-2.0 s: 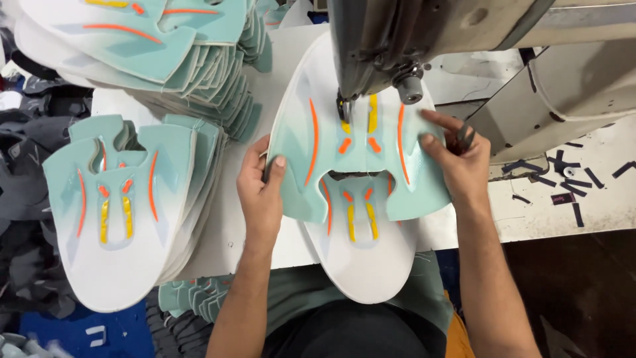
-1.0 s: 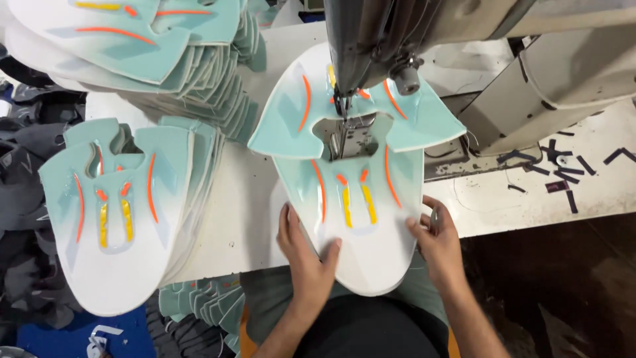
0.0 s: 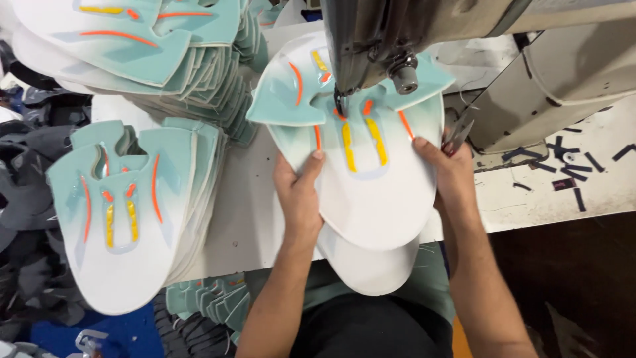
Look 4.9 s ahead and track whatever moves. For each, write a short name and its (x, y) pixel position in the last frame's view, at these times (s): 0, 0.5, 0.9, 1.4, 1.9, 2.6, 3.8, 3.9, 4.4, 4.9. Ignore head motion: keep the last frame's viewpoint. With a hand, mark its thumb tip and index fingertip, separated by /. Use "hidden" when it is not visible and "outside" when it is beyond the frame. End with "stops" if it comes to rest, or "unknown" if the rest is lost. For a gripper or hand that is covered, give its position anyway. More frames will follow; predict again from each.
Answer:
mint and white shoe upper: (323, 78) (323, 78) (310, 63) outside (119, 9) stops
mint and white shoe upper: (364, 149) (366, 139) (366, 139) (366, 139) (366, 139) (353, 118) (366, 104) (369, 104) (368, 123) (358, 130)
metal thread snips: (459, 133) hidden hidden hidden (467, 133) (434, 87) hidden hidden (383, 225) (449, 149)
left hand: (320, 154)/(309, 133) (268, 84)/(242, 57) (291, 59)/(282, 32) outside (278, 169)/(269, 150) (323, 158)/(311, 136) (321, 147)/(310, 125) (319, 143)/(308, 121) (348, 193)/(332, 169) (294, 170)/(274, 146)
right hand: (419, 141)/(418, 129) (471, 48)/(476, 41) (404, 88)/(412, 86) (397, 81)/(402, 53) (451, 129)/(443, 120) (403, 98)/(403, 84) (443, 159)/(437, 140) (430, 145)/(432, 113) (383, 227)/(375, 183) (416, 149)/(434, 113)

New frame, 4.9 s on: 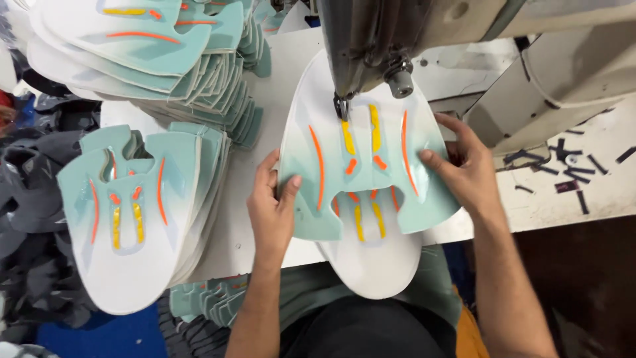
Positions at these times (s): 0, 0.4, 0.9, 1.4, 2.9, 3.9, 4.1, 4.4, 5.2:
mint and white shoe upper: (363, 134) (352, 119) (348, 109) (348, 109) (311, 93) (137, 31) stops
mint and white shoe upper: (369, 223) (369, 223) (369, 223) (356, 209) (364, 143) (364, 143) (361, 143) (358, 139) (359, 110)
metal thread snips: (454, 152) (453, 125) (443, 169) (435, 206) hidden (466, 119) (454, 107) (441, 108) (443, 127)
left hand: (299, 174)/(280, 151) (286, 143)/(270, 124) (283, 199)/(272, 183) (337, 229)/(292, 193) (275, 73)/(250, 57) (200, 93)/(170, 64) (320, 186)/(282, 155) (329, 190)/(315, 167) (313, 148)/(307, 131)
right hand: (421, 153)/(439, 116) (412, 130)/(421, 98) (437, 176)/(437, 175) (410, 206)/(420, 192) (427, 59)/(432, 49) (446, 111)/(465, 90) (431, 102)/(439, 73) (406, 115)/(405, 101) (416, 118)/(418, 102)

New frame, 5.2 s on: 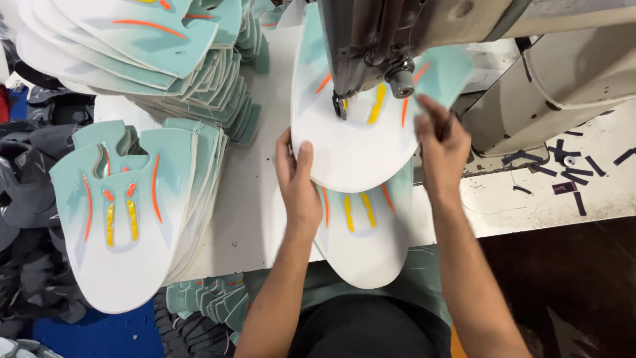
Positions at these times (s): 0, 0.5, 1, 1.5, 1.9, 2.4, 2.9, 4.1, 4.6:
mint and white shoe upper: (361, 107) (368, 109) (368, 117) (363, 137) (356, 123) (345, 107) (345, 107) (345, 107) (299, 79)
mint and white shoe upper: (359, 215) (359, 215) (359, 215) (359, 215) (359, 215) (359, 215) (359, 201) (360, 137) (360, 137)
metal thread snips: (446, 127) (419, 166) (392, 205) (474, 160) (462, 136) (463, 155) (443, 198) hidden hidden
left hand: (315, 147)/(308, 129) (336, 166)/(331, 150) (365, 203)/(353, 174) (297, 202)/(287, 182) (278, 170)/(270, 151) (255, 190)/(256, 171) (323, 217)/(292, 181) (273, 163)/(247, 136) (294, 71)/(280, 47)
right hand: (419, 118)/(421, 101) (450, 170)/(445, 154) (387, 198)/(392, 165) (448, 148)/(456, 123) (420, 135)/(428, 110) (440, 149)/(437, 154) (411, 198)/(417, 180) (503, 84)/(473, 93) (397, 91)/(412, 86)

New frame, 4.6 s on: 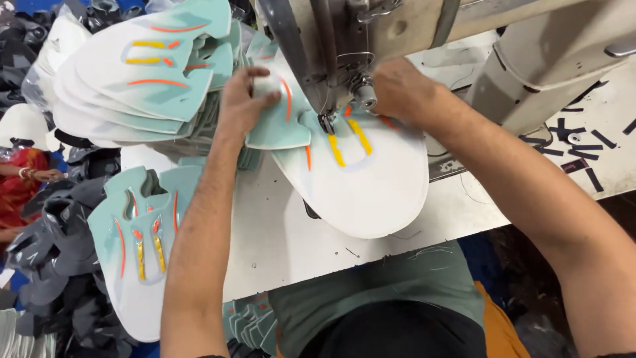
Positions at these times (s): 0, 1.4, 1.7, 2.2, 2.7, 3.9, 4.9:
mint and white shoe upper: (286, 104) (115, 84) stops
mint and white shoe upper: (349, 146) (340, 142) (337, 126) (346, 122) (347, 119) (336, 137) (307, 116)
mint and white shoe upper: (150, 255) (150, 255) (150, 255) (150, 255) (150, 255) (150, 255) (159, 241)
stack of mint and white shoe uppers: (157, 247) (157, 247) (157, 247) (157, 247) (157, 247) (157, 247) (174, 229)
metal thread snips: hidden (410, 102) (407, 93) (415, 167) hidden (432, 128) (276, 217)
left hand: (283, 98)/(268, 79) (323, 185)/(307, 165) (312, 160)/(296, 142) (331, 177)/(319, 159) (310, 164)/(308, 154) (274, 180)/(267, 168) (141, 232)/(108, 228)
right hand: (378, 104)/(391, 97) (380, 114)/(383, 99) (381, 106)/(379, 90) (390, 155)/(398, 135) (413, 154)/(411, 135) (393, 134)/(396, 111) (257, 226)/(256, 216)

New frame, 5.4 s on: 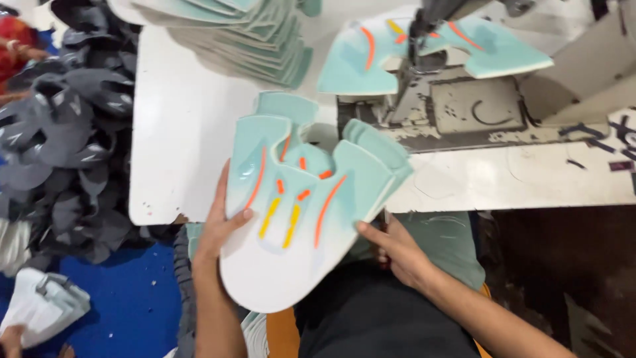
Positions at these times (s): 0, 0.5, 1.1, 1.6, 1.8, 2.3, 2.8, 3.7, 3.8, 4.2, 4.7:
mint and white shoe upper: (412, 45) (412, 45) (412, 45) (412, 45) (412, 45) (412, 45) (378, 14) outside stops
mint and white shoe upper: (280, 219) (422, 186) (444, 145) (443, 118) (440, 113) (443, 85) (443, 85) (443, 85) (439, 91) (437, 83) (438, 54)
stack of mint and white shoe uppers: (303, 204) (430, 190) (492, 186) stops
metal thread snips: (383, 221) (491, 224) (543, 141) (539, 109) (539, 102) hidden hidden (538, 65) (547, 69) (537, 67) (527, 39)
left hand: (255, 211)/(232, 163) (378, 208)/(333, 170) (389, 164)/(373, 128) (390, 107)/(386, 90) (387, 103)/(382, 86) (360, 91)/(350, 71) (373, 7)/outside (360, 122)/(329, 94) (395, 139)/(375, 108) (407, 128)/(394, 108) (403, 90)/(390, 70)
right hand: (362, 221)/(368, 212) (469, 215)/(491, 189) (499, 144)/(494, 137) (498, 108)/(497, 96) (496, 101)/(499, 88) (574, 68)/(538, 74) (480, 31)/(495, 18) (548, 62)/(551, 40) (513, 68)/(520, 47) (492, 69)/(494, 55) (492, 47)/(492, 31)

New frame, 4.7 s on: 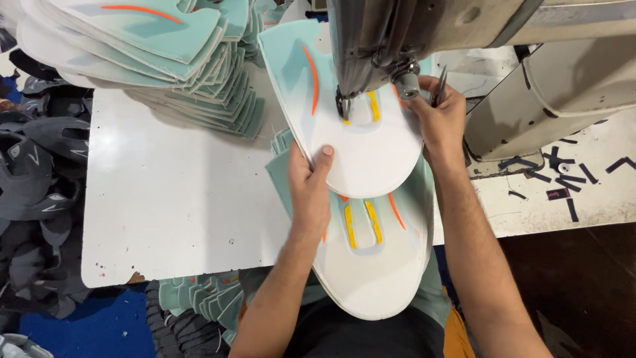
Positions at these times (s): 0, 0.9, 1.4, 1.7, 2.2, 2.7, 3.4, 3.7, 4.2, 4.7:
mint and white shoe upper: (361, 109) (383, 115) (372, 118) (385, 122) (366, 110) (346, 100) stops
mint and white shoe upper: (363, 226) (363, 226) (363, 226) (363, 226) (363, 226) (363, 226) (360, 204) (360, 191) (363, 155) (366, 138)
metal thread snips: (438, 89) (408, 167) (391, 212) (475, 165) (458, 107) (467, 167) (455, 185) (452, 171) (453, 128) (491, 57)
left hand: (329, 148)/(318, 127) (321, 155)/(317, 134) (369, 207)/(353, 174) (312, 190)/(302, 167) (285, 151)/(277, 129) (259, 188)/(243, 164) (313, 208)/(312, 183) (310, 183)/(309, 163) (313, 152)/(304, 130) (250, 101)/(238, 76)
right hand: (410, 97)/(409, 83) (443, 167)/(444, 141) (394, 219)/(392, 168) (456, 169)/(454, 142) (418, 109)/(421, 95) (451, 169)/(454, 146) (420, 187)/(420, 173) (420, 169)/(421, 155) (419, 133)/(417, 131) (486, 64)/(480, 66)

